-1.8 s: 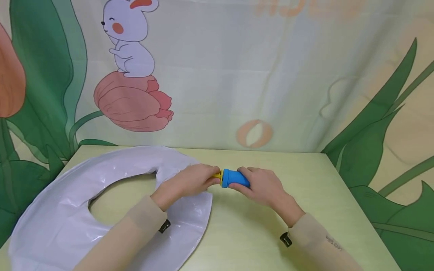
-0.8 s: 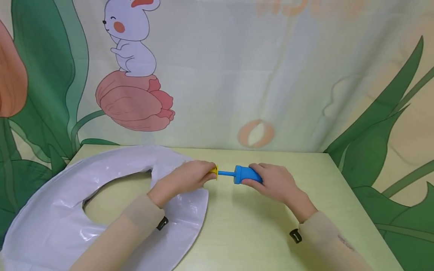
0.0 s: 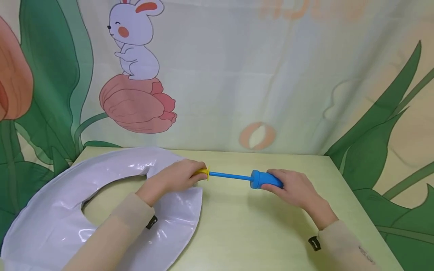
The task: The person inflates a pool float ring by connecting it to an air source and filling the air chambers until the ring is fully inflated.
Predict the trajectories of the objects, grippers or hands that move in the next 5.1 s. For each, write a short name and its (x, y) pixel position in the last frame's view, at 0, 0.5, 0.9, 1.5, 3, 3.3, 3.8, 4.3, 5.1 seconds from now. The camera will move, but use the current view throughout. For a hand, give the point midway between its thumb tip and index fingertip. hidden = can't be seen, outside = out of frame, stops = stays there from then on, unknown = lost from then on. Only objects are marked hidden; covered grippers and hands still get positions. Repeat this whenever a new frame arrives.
white inflatable pool ring: (68, 209) (69, 209) (80, 207) (68, 209) (68, 209) (77, 210) (75, 212) (69, 211) (73, 209)
blue hand pump with yellow nozzle: (264, 180) (259, 178) (240, 176) (263, 176) (267, 175) (250, 174) (253, 178) (258, 178) (257, 176)
left hand: (202, 174) (207, 173) (216, 173) (202, 171) (202, 171) (212, 172) (210, 176) (206, 174) (204, 171)
right hand: (253, 178) (249, 175) (233, 173) (252, 173) (255, 171) (240, 171) (243, 174) (247, 176) (247, 173)

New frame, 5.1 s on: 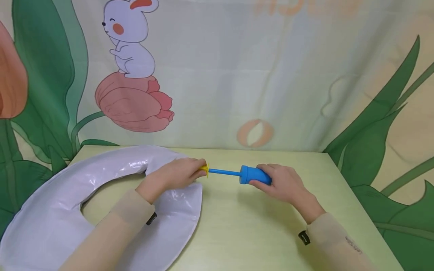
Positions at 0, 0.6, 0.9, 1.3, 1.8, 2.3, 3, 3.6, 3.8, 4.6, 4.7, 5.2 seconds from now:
white inflatable pool ring: (67, 209) (69, 208) (79, 209) (66, 210) (72, 209) (72, 209) (72, 209) (68, 209) (65, 210) (77, 209) (72, 208) (66, 208)
blue hand pump with yellow nozzle: (254, 175) (246, 172) (238, 176) (261, 175) (248, 169) (246, 175) (248, 168) (255, 172) (265, 172) (242, 176) (249, 176) (259, 174)
left hand: (201, 170) (208, 171) (214, 174) (202, 171) (209, 169) (206, 172) (208, 168) (203, 167) (200, 166) (212, 172) (208, 171) (202, 170)
right hand: (244, 172) (236, 169) (231, 172) (250, 172) (238, 167) (238, 172) (239, 166) (247, 170) (255, 171) (236, 173) (241, 174) (249, 171)

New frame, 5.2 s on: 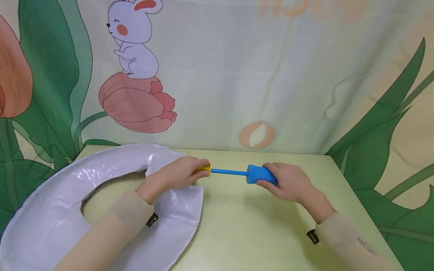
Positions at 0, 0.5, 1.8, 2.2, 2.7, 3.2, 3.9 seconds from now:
white inflatable pool ring: (68, 206) (80, 207) (85, 206) (70, 206) (79, 205) stops
blue hand pump with yellow nozzle: (261, 175) (238, 178) (242, 178) (268, 172) (246, 172) (256, 176) (247, 172)
left hand: (204, 170) (215, 176) (217, 173) (202, 167) (214, 169) (209, 172) (212, 170)
right hand: (251, 172) (232, 175) (237, 173) (257, 170) (238, 168) (248, 174) (239, 170)

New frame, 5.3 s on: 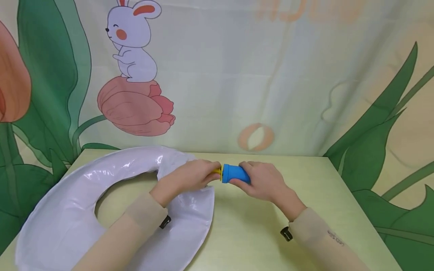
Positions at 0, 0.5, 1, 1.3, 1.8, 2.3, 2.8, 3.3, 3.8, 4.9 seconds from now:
white inflatable pool ring: (81, 208) (65, 209) (71, 209) (82, 209) (63, 210) (70, 211) (67, 211) (65, 209) (81, 208) (74, 209)
blue hand pump with yellow nozzle: (237, 174) (263, 177) (247, 174) (238, 177) (263, 179) (239, 177) (247, 179) (258, 176) (237, 174) (240, 172)
left hand: (213, 173) (199, 172) (208, 172) (214, 174) (198, 173) (208, 175) (202, 175) (201, 172) (214, 173) (209, 172)
right hand: (231, 173) (252, 176) (239, 171) (233, 173) (253, 176) (232, 175) (239, 177) (249, 174) (231, 172) (229, 170)

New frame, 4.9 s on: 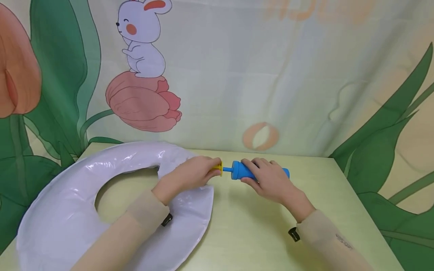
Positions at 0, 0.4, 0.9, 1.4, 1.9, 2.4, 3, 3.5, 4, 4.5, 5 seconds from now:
white inflatable pool ring: (81, 201) (80, 201) (72, 201) (90, 199) (73, 201) (85, 200) (76, 201) (82, 200) (83, 200) (76, 200) (91, 200)
blue hand pump with yellow nozzle: (245, 171) (247, 175) (264, 175) (243, 172) (268, 177) (242, 173) (265, 177) (253, 173) (252, 178) (261, 176) (243, 176)
left hand: (214, 170) (210, 171) (204, 169) (219, 170) (204, 170) (216, 172) (205, 171) (213, 169) (213, 172) (208, 171) (219, 173)
right hand: (235, 168) (238, 171) (252, 170) (233, 168) (256, 172) (235, 170) (254, 172) (243, 168) (243, 173) (250, 172) (235, 171)

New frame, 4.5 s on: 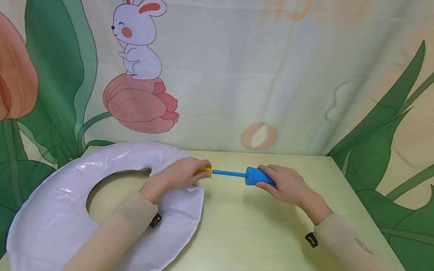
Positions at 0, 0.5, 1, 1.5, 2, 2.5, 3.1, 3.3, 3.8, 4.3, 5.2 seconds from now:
white inflatable pool ring: (73, 203) (87, 203) (70, 202) (89, 199) (74, 201) (81, 201) (77, 201) (72, 202) (84, 200) (82, 199) (89, 198)
blue hand pump with yellow nozzle: (259, 176) (240, 176) (266, 176) (241, 174) (263, 176) (252, 175) (249, 178) (265, 175) (244, 172) (256, 175) (238, 172)
left hand: (206, 171) (217, 173) (202, 170) (218, 172) (204, 171) (212, 172) (206, 174) (200, 171) (213, 172) (207, 171) (216, 171)
right hand: (248, 172) (233, 172) (254, 172) (233, 170) (252, 172) (241, 171) (240, 173) (252, 171) (235, 170) (246, 171) (230, 169)

